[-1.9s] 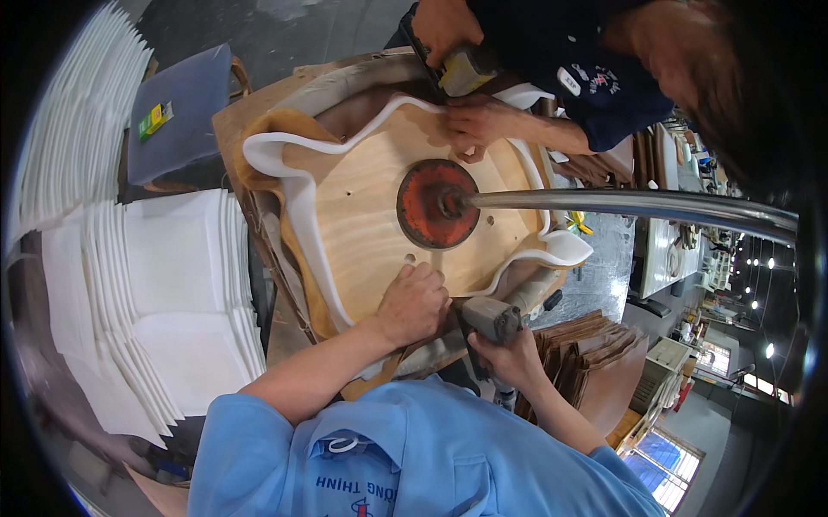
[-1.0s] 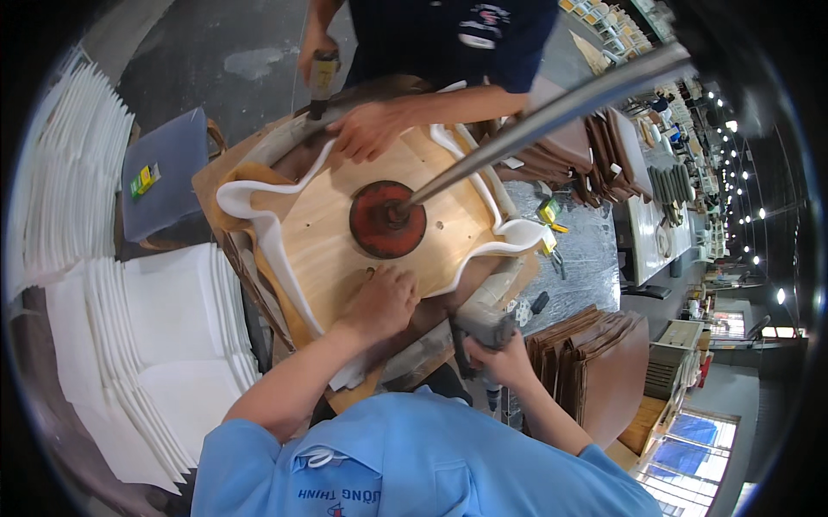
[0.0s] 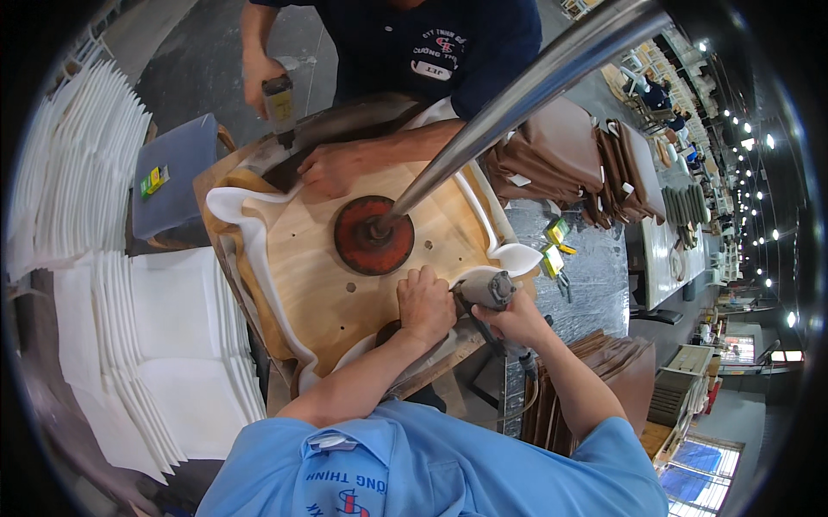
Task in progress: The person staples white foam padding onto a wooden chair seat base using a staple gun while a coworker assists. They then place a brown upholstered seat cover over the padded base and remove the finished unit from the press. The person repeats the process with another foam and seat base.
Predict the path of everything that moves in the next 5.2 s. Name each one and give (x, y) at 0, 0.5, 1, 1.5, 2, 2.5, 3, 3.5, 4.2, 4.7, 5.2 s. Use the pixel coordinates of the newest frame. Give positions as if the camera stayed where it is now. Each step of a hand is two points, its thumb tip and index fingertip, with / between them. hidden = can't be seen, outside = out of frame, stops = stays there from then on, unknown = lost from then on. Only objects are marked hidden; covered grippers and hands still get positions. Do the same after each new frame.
grey pneumatic staple gun: (484, 293) (479, 290) (481, 299) (481, 293) (478, 305) (480, 309) (474, 312) (481, 308) (473, 318) (471, 314) (463, 321)
left hand: (452, 297)/(444, 292) (447, 302)/(439, 295) (449, 298)/(442, 296) (446, 310)/(435, 304) (444, 305)/(437, 302) (439, 311)/(431, 308) (441, 308)/(434, 308) (434, 318)/(421, 310) (432, 309)/(426, 310) stops
right hand: (471, 310)/(475, 299) (469, 307)/(471, 294) (469, 315)/(471, 300) (466, 311)/(470, 296) (463, 324)/(467, 306) (466, 326)/(470, 309) (461, 331)/(464, 313) (465, 324)/(471, 313) (458, 338)/(461, 318) (456, 332)/(460, 319) (447, 338)/(453, 319)

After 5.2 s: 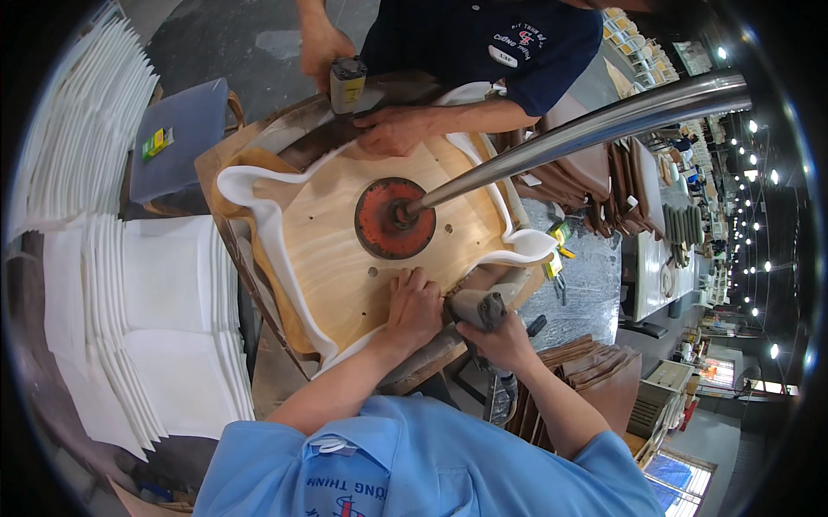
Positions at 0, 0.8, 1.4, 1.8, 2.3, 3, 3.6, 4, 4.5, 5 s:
grey pneumatic staple gun: (476, 311) (471, 317) (473, 318) (465, 315) (462, 317) (467, 324) (460, 327) (464, 323) (467, 327) (438, 384)
left hand: (439, 300)/(436, 296) (430, 303)/(428, 300) (423, 300)/(421, 297) (421, 299)/(421, 296) (406, 292)/(418, 286) (328, 369)/(327, 363) (317, 388)/(318, 381) (275, 362)/(274, 354) (294, 388)/(293, 377) (315, 364)/(327, 352)
right hand: (460, 327)/(466, 309) (456, 335)/(460, 319) (456, 332)/(460, 323) (445, 326)/(453, 317) (439, 329)/(449, 318) (445, 337)/(455, 317) (440, 338)/(455, 314) (441, 331)/(461, 315) (444, 330)/(467, 317) (416, 384)/(443, 367)

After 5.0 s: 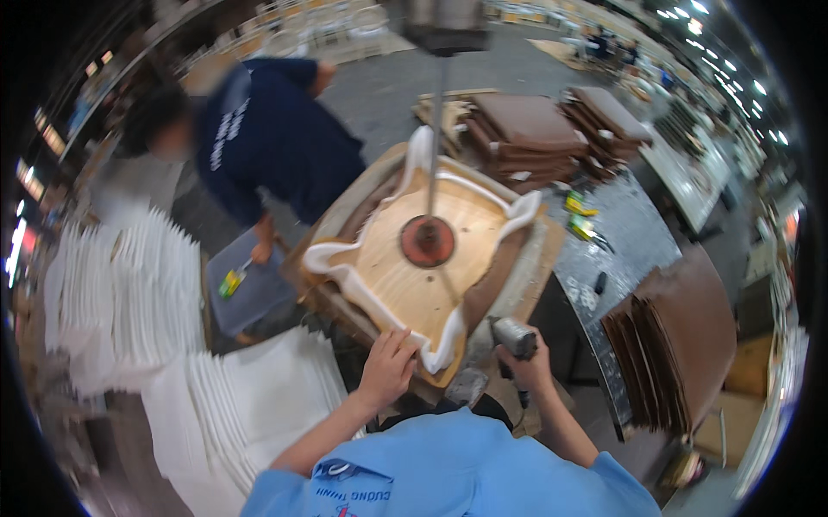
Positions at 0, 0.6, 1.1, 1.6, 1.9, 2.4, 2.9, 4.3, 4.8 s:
grey pneumatic staple gun: (514, 340) (514, 339) (522, 363) (515, 330) (501, 320) (522, 298) (501, 294) (484, 300) (489, 306)
left hand: (412, 361)/(416, 345) (501, 355)/(515, 363) (524, 415)/(526, 374) (522, 363)/(509, 336) (507, 351)/(497, 329) (453, 342)/(445, 318) (446, 356)/(438, 331) unknown
right hand: (497, 348)/(510, 326) (539, 317)/(511, 329) (554, 313)/(513, 334) (543, 300)/(510, 305) (519, 304)/(498, 311) (510, 303)/(515, 291) (487, 302)/(492, 292) (463, 310)/(473, 305) (470, 308)/(478, 304)

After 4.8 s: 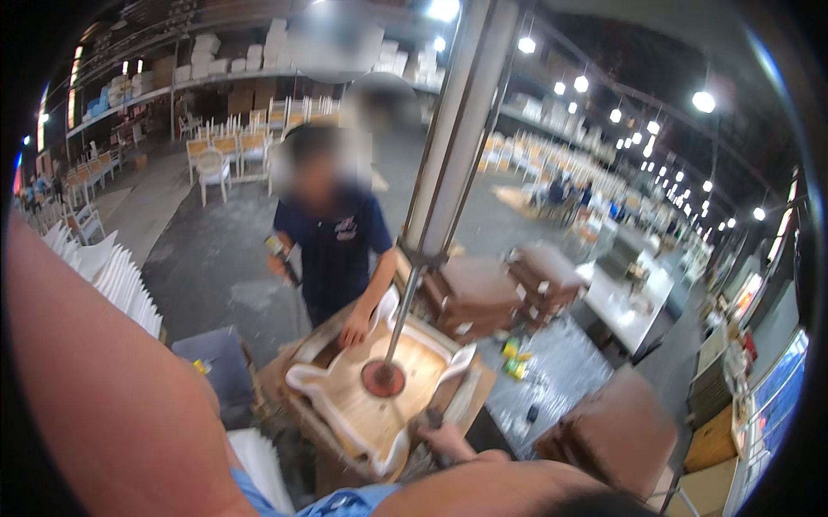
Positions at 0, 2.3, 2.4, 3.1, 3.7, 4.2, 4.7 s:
left hand: (333, 373)/(334, 284) (200, 408)/(176, 334) (198, 408)/(175, 335) (214, 379)/(202, 314) (363, 434)/(367, 428) (382, 456)/(384, 453) (381, 457)/(383, 453)

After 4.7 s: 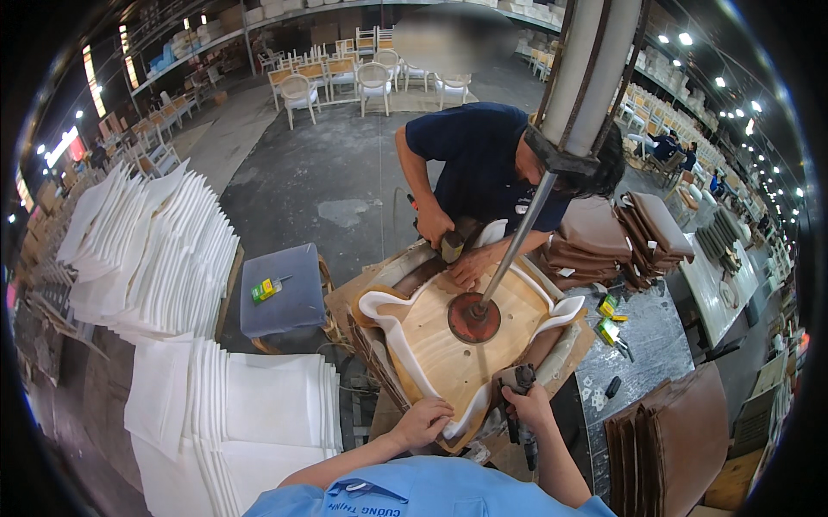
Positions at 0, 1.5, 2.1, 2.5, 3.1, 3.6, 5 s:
grey pneumatic staple gun: (514, 384) (549, 426) (559, 405) (564, 399) (564, 403) (566, 400) (563, 355)
wooden seat base with white foam and brown cover: (466, 326) (486, 326) (491, 322) (496, 324) (492, 320) (485, 322) (476, 327)
left hand: (450, 419)/(453, 414) (483, 403)/(484, 402) (533, 390)/(530, 384) (538, 393)/(527, 389) (526, 401)/(519, 394) (539, 379)/(534, 376) (537, 362)/(535, 363)
right hand: (502, 388)/(507, 388) (535, 426)/(546, 412) (545, 411)/(553, 390) (551, 405)/(561, 384) (550, 408)/(559, 385) (553, 407)/(560, 385) (554, 363)/(554, 361)

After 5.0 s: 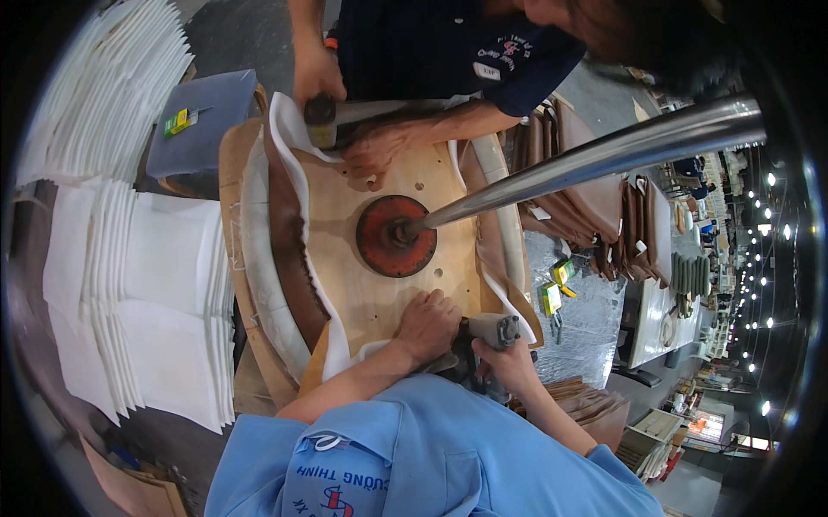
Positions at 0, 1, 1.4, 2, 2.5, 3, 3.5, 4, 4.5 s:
grey pneumatic staple gun: (489, 335) (492, 337) (490, 335) (441, 358) (436, 355) (493, 363) (486, 334) stops
left hand: (454, 322)/(452, 322) (396, 356)/(385, 343) (393, 346)/(386, 339) (401, 341)/(395, 340) (402, 345)/(399, 342) (447, 332)/(441, 318) (449, 321)/(447, 311) (452, 321)/(449, 309) (444, 325)/(443, 316)
right hand: (473, 342)/(476, 334) (475, 343)/(479, 336) (472, 344)/(479, 339) (416, 368)/(425, 357) (412, 361)/(420, 353) (470, 368)/(473, 361) (468, 340)/(474, 342) stops

